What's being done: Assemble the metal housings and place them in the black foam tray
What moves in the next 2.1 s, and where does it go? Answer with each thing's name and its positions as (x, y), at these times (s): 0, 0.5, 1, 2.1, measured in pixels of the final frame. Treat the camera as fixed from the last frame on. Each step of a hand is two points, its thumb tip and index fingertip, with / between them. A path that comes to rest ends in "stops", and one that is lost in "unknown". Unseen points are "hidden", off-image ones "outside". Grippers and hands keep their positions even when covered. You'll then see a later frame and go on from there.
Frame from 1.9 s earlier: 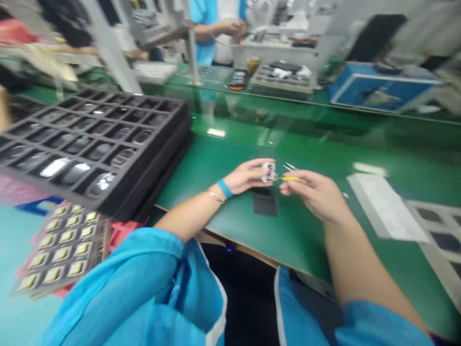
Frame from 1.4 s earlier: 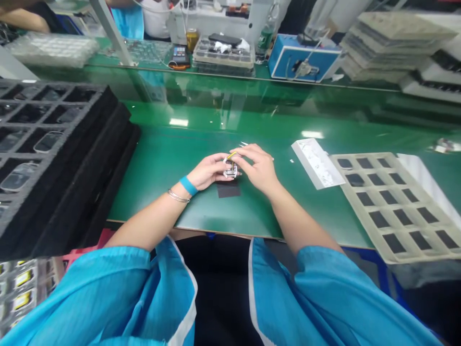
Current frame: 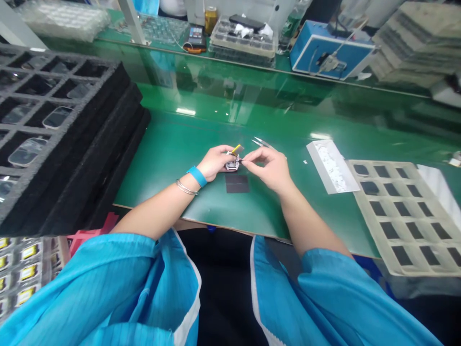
right hand: (241, 161)/(248, 163) (235, 166)/(245, 160) (237, 163)/(242, 154) (236, 159)/(238, 151)

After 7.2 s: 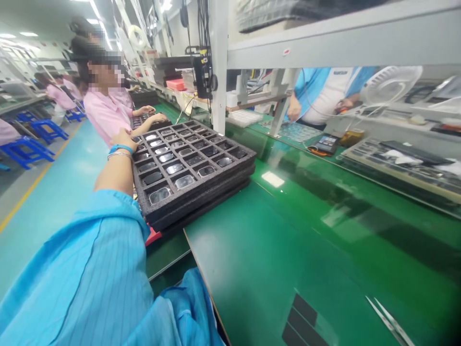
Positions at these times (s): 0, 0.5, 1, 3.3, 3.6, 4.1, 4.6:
metal watch housing with yellow battery: hidden hidden hidden (340, 301) (341, 314) (337, 302) (342, 328)

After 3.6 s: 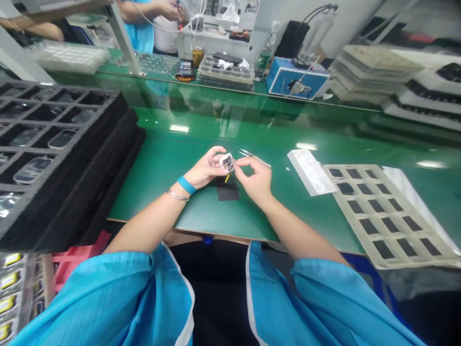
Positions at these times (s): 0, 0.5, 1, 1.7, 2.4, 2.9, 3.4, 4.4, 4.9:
metal watch housing with yellow battery: (227, 162) (224, 160) (230, 168) (216, 167) (220, 167) (221, 170) (223, 173) (223, 173) (228, 171)
left hand: (230, 174)/(224, 153) (229, 168)/(222, 153) (232, 173)/(231, 159) (222, 164)/(221, 161) (222, 165)/(223, 162) (225, 166)/(224, 162) (228, 168)/(229, 166) (228, 169)/(228, 165) (230, 173)/(232, 165)
right hand: (235, 165)/(233, 167) (227, 175)/(229, 161) (241, 164)/(240, 156) (232, 170)/(229, 169) (224, 174)/(226, 177) (232, 168)/(235, 170) (226, 171)/(233, 170) (228, 173)/(229, 171) (233, 162)/(233, 163)

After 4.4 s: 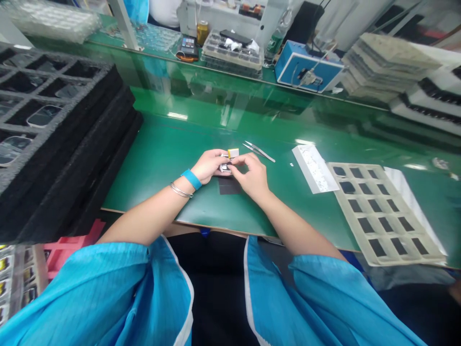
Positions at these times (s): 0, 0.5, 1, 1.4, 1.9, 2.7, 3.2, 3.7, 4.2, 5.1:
metal watch housing with yellow battery: (225, 165) (231, 163) (228, 162) (228, 157) (235, 166) (230, 155) (209, 140) (211, 141) (211, 144) (214, 144)
left hand: (231, 161)/(232, 158) (234, 166)/(236, 157) (229, 160)/(234, 153) (235, 160)/(235, 150) (244, 172)/(247, 165) (236, 154)/(237, 149) (215, 149)/(212, 126) (219, 150)/(208, 129) stops
right hand: (231, 166)/(233, 164) (238, 154)/(238, 156) (231, 161)/(227, 164) (230, 164)/(233, 155) (226, 174)/(224, 156) (232, 165)/(235, 142) (252, 148)/(254, 144) (247, 152)/(249, 148) (245, 154)/(246, 151) (246, 155)/(245, 152)

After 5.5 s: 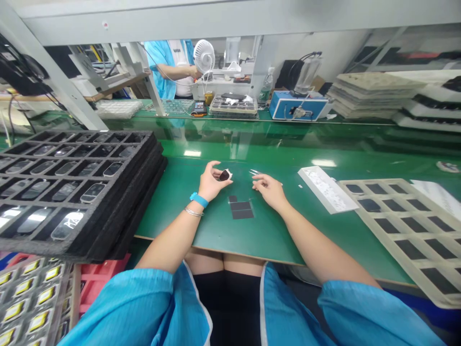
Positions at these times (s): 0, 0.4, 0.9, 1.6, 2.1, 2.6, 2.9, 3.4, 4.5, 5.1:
metal watch housing with yellow battery: (225, 175) (225, 176) (225, 176) (224, 176) (225, 176) (225, 176) (225, 176) (225, 176) (225, 177) (227, 185)
left hand: (232, 182)/(220, 164) (233, 183)/(221, 165) (233, 184)/(221, 166) (233, 183)/(220, 165) (232, 183)/(220, 165) (232, 183)/(220, 165) (232, 183)/(220, 165) (232, 183)/(220, 165) (232, 183)/(220, 166) (228, 192)/(222, 174)

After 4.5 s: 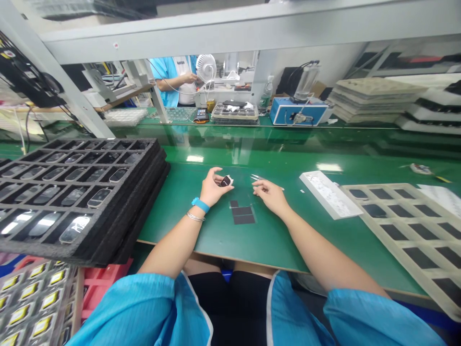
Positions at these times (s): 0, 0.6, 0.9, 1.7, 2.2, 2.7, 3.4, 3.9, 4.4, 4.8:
metal watch housing with yellow battery: (226, 182) (228, 191) (69, 151) (32, 153) hidden hidden hidden hidden hidden hidden
metal watch housing with yellow battery: (420, 169) (420, 169) (420, 169) (420, 169) (420, 169) (420, 169) (406, 160) (376, 142) (280, 177) (258, 185)
left hand: (234, 188)/(222, 171) (229, 197)/(223, 179) (86, 161)/(63, 142) (41, 148)/(33, 155) unknown

